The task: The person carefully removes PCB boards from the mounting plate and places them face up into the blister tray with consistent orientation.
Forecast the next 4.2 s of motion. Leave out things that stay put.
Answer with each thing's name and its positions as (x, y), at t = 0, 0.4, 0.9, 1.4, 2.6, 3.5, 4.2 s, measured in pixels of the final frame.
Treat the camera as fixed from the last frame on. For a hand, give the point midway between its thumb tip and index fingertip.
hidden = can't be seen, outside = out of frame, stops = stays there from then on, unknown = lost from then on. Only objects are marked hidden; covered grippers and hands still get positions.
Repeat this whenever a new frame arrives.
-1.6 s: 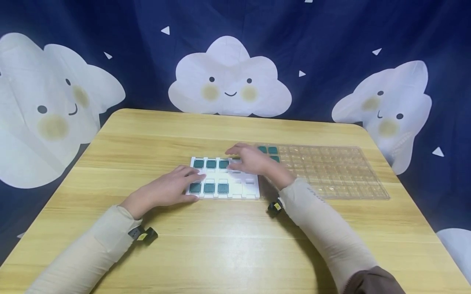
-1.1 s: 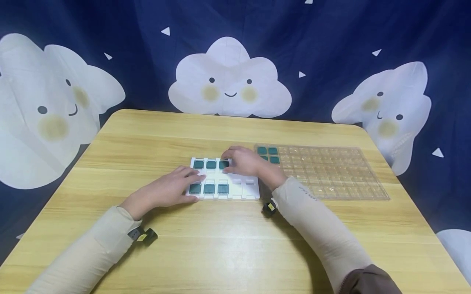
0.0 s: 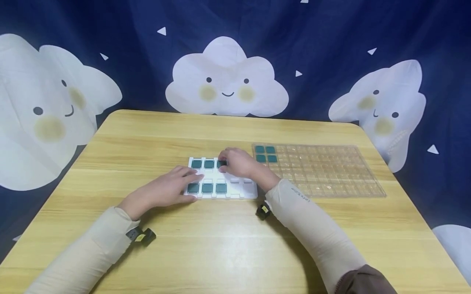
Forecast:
small green square PCB: (222, 164) (221, 164) (222, 163) (230, 159) (244, 160) (251, 157) (260, 155)
right hand: (217, 165) (217, 165) (218, 164) (226, 160) (240, 162) (247, 158) (255, 157)

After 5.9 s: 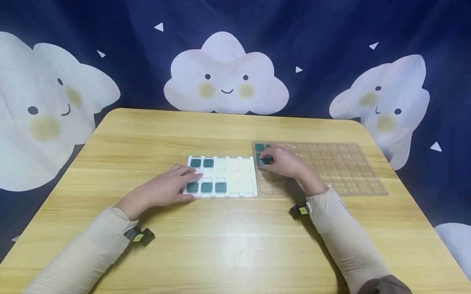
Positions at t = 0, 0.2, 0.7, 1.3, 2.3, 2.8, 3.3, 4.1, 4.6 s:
right hand: (259, 163) (259, 164) (259, 165) (260, 165) (260, 165) (260, 165) (260, 162) (254, 159) (245, 163)

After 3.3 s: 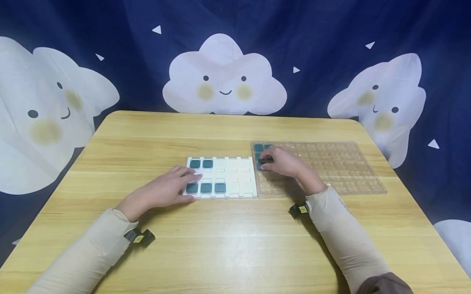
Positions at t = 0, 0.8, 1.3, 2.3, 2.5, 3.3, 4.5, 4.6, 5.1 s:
right hand: (259, 163) (253, 159) (244, 164) (224, 177) (219, 179) (216, 187) stops

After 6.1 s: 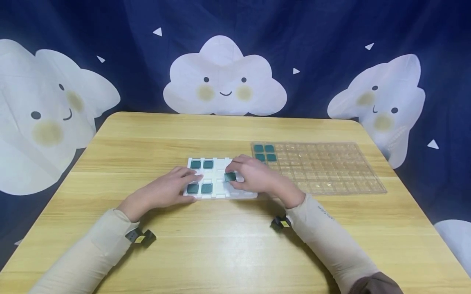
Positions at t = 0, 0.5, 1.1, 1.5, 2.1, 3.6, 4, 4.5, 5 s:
small green square PCB: (230, 176) (237, 172) (243, 171) (248, 170) (251, 165) (266, 156) (271, 157) (274, 160) (275, 163)
right hand: (227, 178) (235, 174) (241, 174) (245, 172) (248, 167) (262, 158) (267, 159) (270, 162) (271, 165)

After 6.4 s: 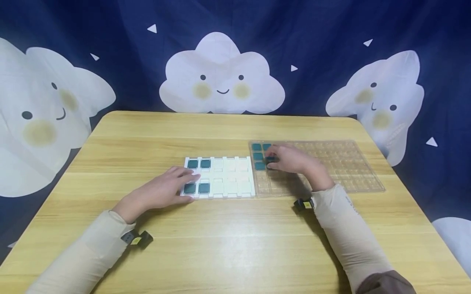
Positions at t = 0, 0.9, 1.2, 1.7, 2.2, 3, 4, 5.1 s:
right hand: (265, 163) (244, 163) (236, 162) (222, 162) (210, 162) (203, 165) (201, 165) (208, 164)

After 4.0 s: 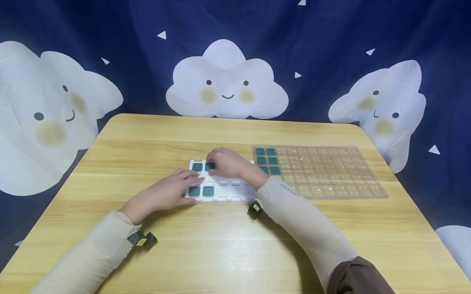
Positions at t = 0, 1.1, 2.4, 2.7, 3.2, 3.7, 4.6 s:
small green square PCB: (210, 167) (216, 167) (235, 164) (242, 164) (250, 165) (260, 166) (271, 173)
right hand: (205, 168) (212, 168) (232, 165) (238, 165) (246, 166) (253, 167) (264, 176)

